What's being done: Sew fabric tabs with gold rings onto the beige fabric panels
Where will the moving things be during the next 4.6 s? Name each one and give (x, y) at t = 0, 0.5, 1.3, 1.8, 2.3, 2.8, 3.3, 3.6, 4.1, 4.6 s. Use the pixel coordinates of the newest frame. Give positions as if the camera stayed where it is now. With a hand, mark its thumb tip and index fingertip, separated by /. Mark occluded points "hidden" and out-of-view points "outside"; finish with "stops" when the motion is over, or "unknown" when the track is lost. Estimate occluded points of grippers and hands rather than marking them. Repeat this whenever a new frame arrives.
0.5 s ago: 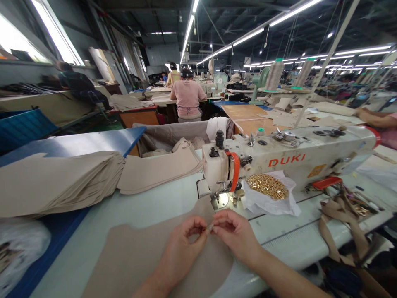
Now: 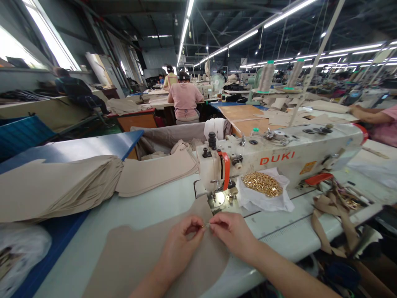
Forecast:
beige fabric panel: (155, 261) (160, 266) (161, 275) (162, 273) (162, 273) (162, 269) stops
fabric tab with gold ring: (208, 224) (216, 227) (212, 214) (214, 213) (216, 221) (214, 222) (215, 219) stops
left hand: (203, 230)/(204, 231) (201, 219)/(204, 208) (210, 220)/(213, 224) stops
right hand: (213, 227)/(208, 232) (223, 227)/(223, 229) (215, 220)/(215, 223) (221, 219)/(219, 225) (220, 243)/(221, 240) (217, 243)/(217, 244) (217, 238)/(216, 238) (216, 233)/(214, 228) (216, 233)/(214, 230) (217, 234)/(216, 236)

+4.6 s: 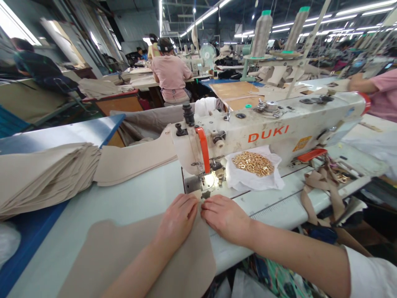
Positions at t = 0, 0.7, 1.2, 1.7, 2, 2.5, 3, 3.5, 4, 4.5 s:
beige fabric panel: (144, 255) (145, 254) (143, 259) (145, 258) (154, 233) (158, 224) (157, 220) (158, 218) (155, 225) (153, 221)
fabric tab with gold ring: (200, 202) (199, 201) (199, 200) (200, 199) (204, 187) stops
left hand: (197, 203)/(201, 206) (198, 203)/(202, 207) (196, 206)/(202, 205) (199, 207)/(202, 207) (203, 192)/(207, 192) (203, 188)/(206, 189) (201, 185)/(204, 186) (199, 184)/(203, 184) (198, 190)/(204, 185) (198, 191)/(205, 186)
right hand: (203, 217)/(203, 219) (203, 217)/(200, 214) (203, 215)/(203, 215) (204, 211)/(205, 212) (207, 198)/(209, 198) (207, 193)/(208, 195) (207, 191)/(207, 193) (207, 189)/(208, 193) (206, 198)/(207, 198) (206, 198)/(207, 198)

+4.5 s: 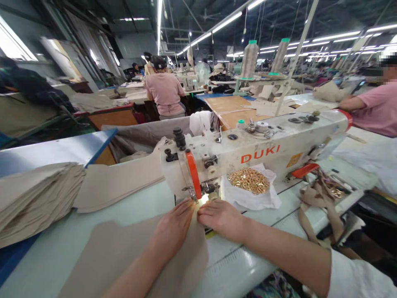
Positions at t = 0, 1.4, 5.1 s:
beige fabric panel: (140, 257) (134, 269) (114, 186)
right hand: (200, 222)/(202, 222) (199, 233)/(200, 233) unknown

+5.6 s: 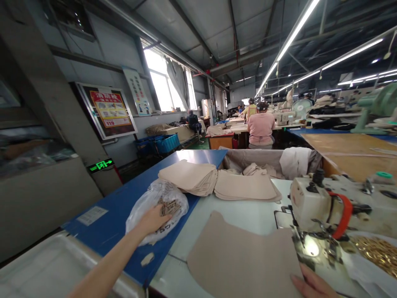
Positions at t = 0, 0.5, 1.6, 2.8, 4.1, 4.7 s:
beige fabric panel: hidden (244, 263) (249, 244) (246, 238) (241, 250) (241, 250)
small beige fabric tab: hidden (162, 208) (255, 251) (277, 231) (313, 270) (310, 270)
left hand: (171, 213)/(168, 210) (163, 208)/(162, 216) (258, 252)/(251, 248) (279, 231)/(276, 231) (308, 272)/(314, 277) (305, 273)/(309, 280)

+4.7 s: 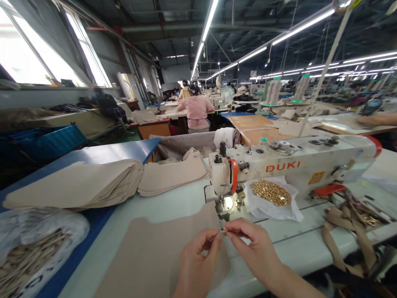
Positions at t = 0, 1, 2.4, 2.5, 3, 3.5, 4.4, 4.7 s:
beige fabric panel: (163, 252) (163, 252) (163, 252) (163, 252) (163, 252) (170, 254) (174, 261) (173, 261)
small beige fabric tab: (221, 233) (217, 241) (222, 239) (221, 242) (222, 240) (231, 232) (219, 211) (221, 212)
gold metal ring: (225, 230) (222, 240) (223, 239) (223, 241) (225, 240) (235, 231) (222, 211) (223, 214)
left hand: (218, 237)/(222, 240) (221, 240)/(220, 239) (223, 240)/(215, 237) (221, 240)/(214, 238) (221, 243)/(216, 242) (213, 222)/(214, 213) (219, 216)/(221, 223) (218, 216)/(220, 223)
right hand: (230, 234)/(223, 231) (222, 241)/(224, 238) (224, 242)/(225, 245) (224, 242)/(226, 242) (228, 245)/(226, 246) (236, 233)/(237, 233) (221, 217)/(222, 222) (228, 218)/(226, 223)

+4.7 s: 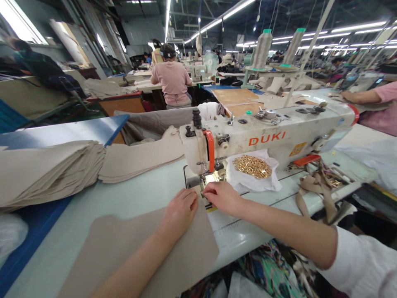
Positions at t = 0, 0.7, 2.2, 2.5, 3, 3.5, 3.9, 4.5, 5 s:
beige fabric panel: (144, 251) (144, 247) (145, 248) (152, 236) (157, 218) (155, 215) (154, 227) (150, 229) (150, 227)
small beige fabric tab: (200, 193) (199, 199) (199, 196) (203, 189) (204, 184) stops
left hand: (196, 198)/(199, 203) (198, 198)/(200, 202) (198, 199)/(202, 199) (202, 192)/(205, 192) (203, 184)/(205, 184) (202, 182)/(204, 184) (202, 186)/(205, 184) (200, 190)/(205, 185) (200, 189)/(205, 184)
right hand: (208, 197)/(205, 203) (202, 217)/(202, 217) (203, 209)/(203, 208) (206, 202)/(207, 202) (208, 192)/(206, 193) (207, 192)/(207, 192) (208, 196)/(207, 195) stops

